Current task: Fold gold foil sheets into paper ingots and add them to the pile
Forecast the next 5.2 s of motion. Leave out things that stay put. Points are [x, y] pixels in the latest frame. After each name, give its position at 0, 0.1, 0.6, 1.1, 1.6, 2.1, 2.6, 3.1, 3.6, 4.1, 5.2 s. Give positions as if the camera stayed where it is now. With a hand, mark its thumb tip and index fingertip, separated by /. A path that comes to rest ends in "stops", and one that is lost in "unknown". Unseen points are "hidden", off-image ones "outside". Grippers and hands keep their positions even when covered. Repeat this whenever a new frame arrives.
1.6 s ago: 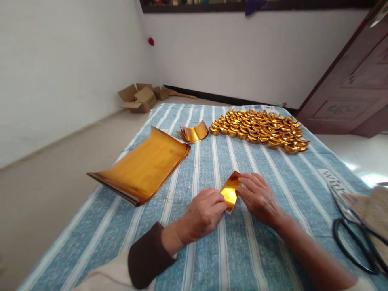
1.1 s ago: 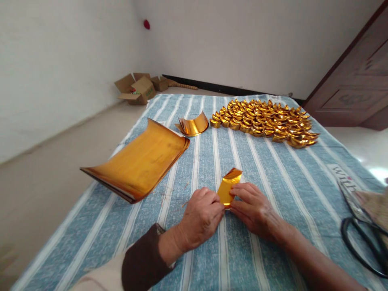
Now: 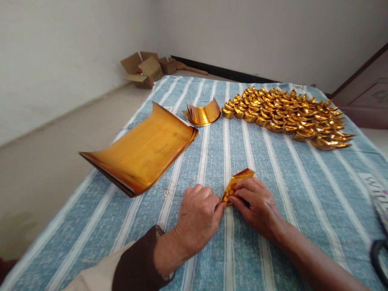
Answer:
left hand: [224, 202]/[216, 210] [223, 200]/[215, 209] [244, 247]/[239, 219] [246, 250]/[238, 216] [246, 251]/[238, 216] [246, 249]/[237, 214] [247, 250]/[238, 214] [248, 252]/[237, 215] [244, 245]/[234, 208] [243, 246]/[233, 204] [245, 248]/[233, 206]
right hand: [232, 196]/[233, 203] [232, 195]/[233, 202] [233, 194]/[235, 203] [233, 194]/[234, 202] [233, 194]/[234, 203] [233, 194]/[234, 202] [232, 192]/[235, 202] [232, 193]/[235, 201] [232, 192]/[235, 201] [236, 193]/[237, 201] [241, 194]/[242, 197]

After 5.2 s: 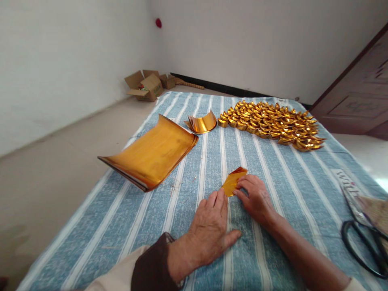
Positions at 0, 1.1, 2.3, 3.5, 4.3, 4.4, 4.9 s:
left hand: [241, 233]/[229, 199] [238, 231]/[229, 199] [234, 223]/[237, 205] [221, 190]/[222, 188] [223, 186]/[221, 189] [222, 179]/[220, 184] [222, 189]/[219, 192]
right hand: [236, 189]/[237, 192] [235, 189]/[238, 189] [236, 188]/[238, 192] [238, 169]/[238, 168] [244, 177]/[247, 176] [246, 176]/[248, 175] [240, 189]/[235, 191]

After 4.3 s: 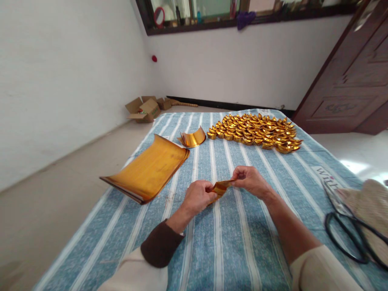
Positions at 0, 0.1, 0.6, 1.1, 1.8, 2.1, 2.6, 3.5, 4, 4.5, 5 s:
left hand: [215, 194]/[213, 197] [212, 187]/[211, 192] [213, 196]/[211, 200] [211, 196]/[211, 201] [210, 195]/[213, 197] [211, 195]/[213, 199] [209, 196]/[212, 201] [215, 197]/[220, 195] stops
right hand: [231, 182]/[234, 182] [232, 181]/[235, 180] [228, 194]/[224, 197] [224, 192]/[227, 196] [224, 190]/[225, 191] [223, 189]/[224, 191] [223, 189]/[224, 192] [223, 189]/[224, 191] [223, 189]/[223, 191] [223, 192]/[222, 199] [224, 196]/[219, 192]

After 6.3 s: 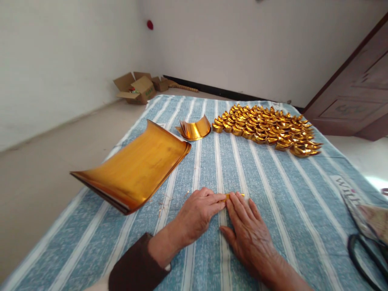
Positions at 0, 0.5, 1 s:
left hand: [224, 211]/[229, 206] [222, 212]/[229, 207] [211, 213]/[223, 211]

